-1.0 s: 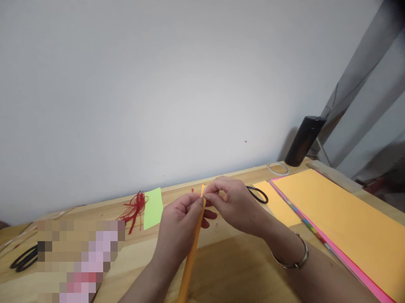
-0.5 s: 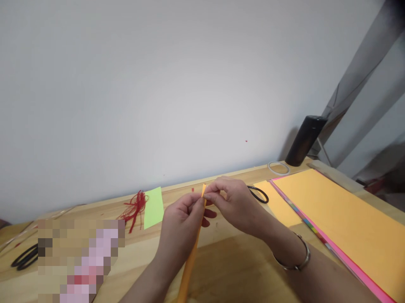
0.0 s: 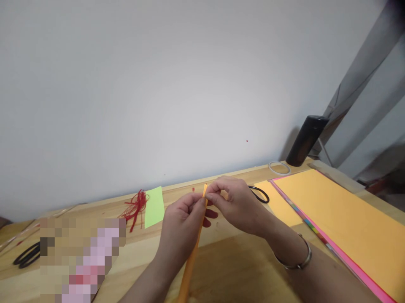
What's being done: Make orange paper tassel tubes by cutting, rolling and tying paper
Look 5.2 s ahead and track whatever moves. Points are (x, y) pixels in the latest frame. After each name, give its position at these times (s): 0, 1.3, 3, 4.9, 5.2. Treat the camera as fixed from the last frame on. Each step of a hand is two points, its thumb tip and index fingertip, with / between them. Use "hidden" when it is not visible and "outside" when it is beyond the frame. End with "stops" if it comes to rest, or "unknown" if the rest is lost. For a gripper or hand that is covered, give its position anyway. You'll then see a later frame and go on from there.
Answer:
rolled orange paper tube: (194, 248) (193, 244) hidden (107, 249) (114, 252)
single red string: hidden hidden (134, 175) (145, 174) (171, 206)
right hand: (212, 193)/(210, 203) (223, 173)/(224, 178) (162, 220)/(160, 216) (142, 222)/(144, 220) (179, 187)/(182, 193)

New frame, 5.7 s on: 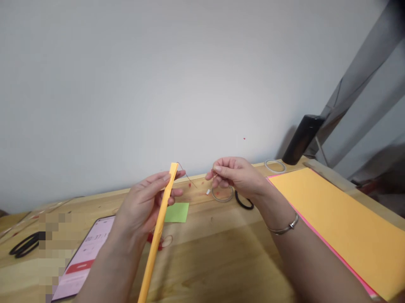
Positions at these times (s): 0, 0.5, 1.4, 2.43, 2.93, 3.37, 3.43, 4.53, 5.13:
rolled orange paper tube: (158, 233) (186, 239) (196, 232) (219, 210) (219, 208) (220, 208) (219, 211) (206, 224) (189, 222)
small green paper sheet: (177, 212) (177, 212) (177, 212) (177, 212) (177, 212) hidden hidden (204, 217) (204, 217)
bundle of red strings: (156, 239) (156, 239) (156, 239) (142, 217) (137, 211) (133, 206) stops
single red string: (195, 185) (222, 197) (216, 207) (235, 195) (235, 195) (237, 194) (237, 196) (214, 185) (232, 174)
left hand: (176, 178)/(179, 173) (203, 189)/(206, 188) (195, 186)/(201, 181) (151, 230)/(149, 221) (143, 200)/(142, 201) unknown
right hand: (213, 168)/(216, 175) (210, 185)/(206, 165) (201, 187)/(191, 188) (227, 167)/(226, 171) (227, 167)/(227, 171) (228, 166)/(228, 169) (227, 166)/(227, 169) (221, 165)/(214, 163) (238, 159)/(236, 143)

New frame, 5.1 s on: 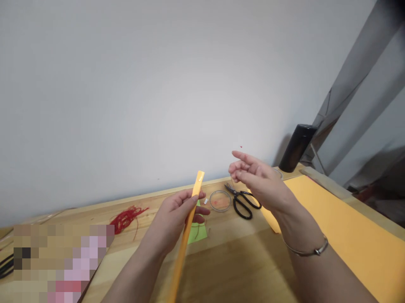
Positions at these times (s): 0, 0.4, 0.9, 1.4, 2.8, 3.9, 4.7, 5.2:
rolled orange paper tube: (186, 236) (189, 234) (191, 240) (191, 242) (194, 247) (191, 253) (192, 256) (192, 257)
single red string: (230, 184) (215, 193) (207, 209) (206, 211) (218, 190) (220, 197) hidden hidden
left hand: (201, 194)/(205, 195) (202, 195)/(204, 184) (207, 198)/(210, 195) (211, 200)/(208, 188) (212, 202)/(219, 200) (217, 204)/(222, 203) (219, 205)/(225, 209) (220, 204)/(225, 213)
right hand: (235, 170)/(232, 153) (222, 182)/(217, 174) (211, 216)/(207, 174) (210, 225)/(205, 181) (222, 187)/(223, 192) (225, 194)/(226, 200) stops

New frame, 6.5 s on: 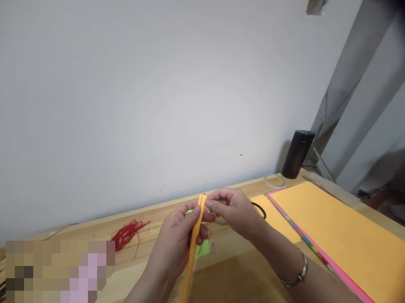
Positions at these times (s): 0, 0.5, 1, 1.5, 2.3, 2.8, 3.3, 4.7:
left hand: (203, 204)/(206, 209) (202, 205)/(198, 208) (202, 204)/(199, 208) (205, 205)/(200, 205) (204, 206)/(200, 203) (204, 205)/(204, 201) (203, 207)/(202, 199) (200, 203)/(200, 199)

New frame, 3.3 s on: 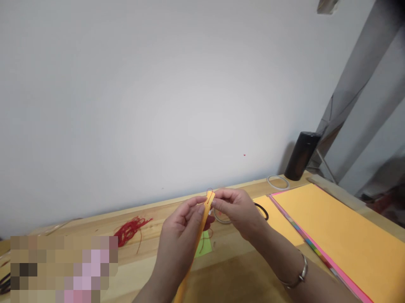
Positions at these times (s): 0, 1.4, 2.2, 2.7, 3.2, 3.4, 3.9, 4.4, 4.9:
rolled orange paper tube: (196, 247) (198, 253) (195, 254) (197, 254) (197, 254) (191, 254) stops
single red string: (211, 196) (208, 197) (209, 198) (210, 198) (210, 199) (209, 200) (209, 200) (211, 202) (214, 230)
left hand: (208, 205)/(206, 198) (205, 201)/(204, 197) (202, 201)/(202, 198) (202, 203)/(205, 199) (206, 203)/(205, 200) (205, 202)/(204, 202) (204, 203)/(204, 204) (207, 205)/(208, 208) (210, 207)/(210, 208)
right hand: (209, 200)/(205, 203) (214, 196)/(210, 199) (213, 197)/(211, 201) (214, 196)/(214, 203) (213, 196)/(212, 201) (212, 198)/(212, 204) (213, 197)/(213, 196) (218, 198)/(212, 200) (219, 201)/(208, 208)

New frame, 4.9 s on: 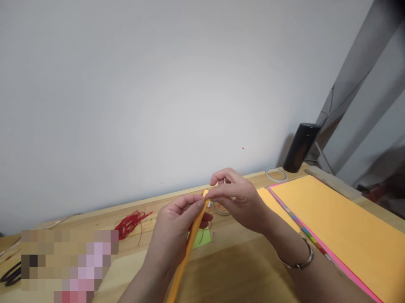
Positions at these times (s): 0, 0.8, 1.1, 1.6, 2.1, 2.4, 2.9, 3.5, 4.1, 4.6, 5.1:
rolled orange paper tube: (189, 247) (188, 249) (189, 249) (188, 247) (189, 248) (204, 198) (186, 247) (203, 196) (187, 247) (192, 239) (192, 243)
single red string: (210, 221) (210, 223) (211, 223) (207, 195) (210, 219) (211, 218) (211, 203) (209, 208) (210, 204) (212, 212) (212, 218)
right hand: (215, 194)/(204, 200) (214, 196)/(206, 201) (214, 196)/(206, 198) (211, 197)/(210, 199) (209, 197)/(211, 203) (210, 197)/(213, 204) (211, 192)/(212, 205) (209, 195)/(213, 204) (210, 198)/(210, 203) (214, 194)/(206, 197) (214, 194)/(211, 194)

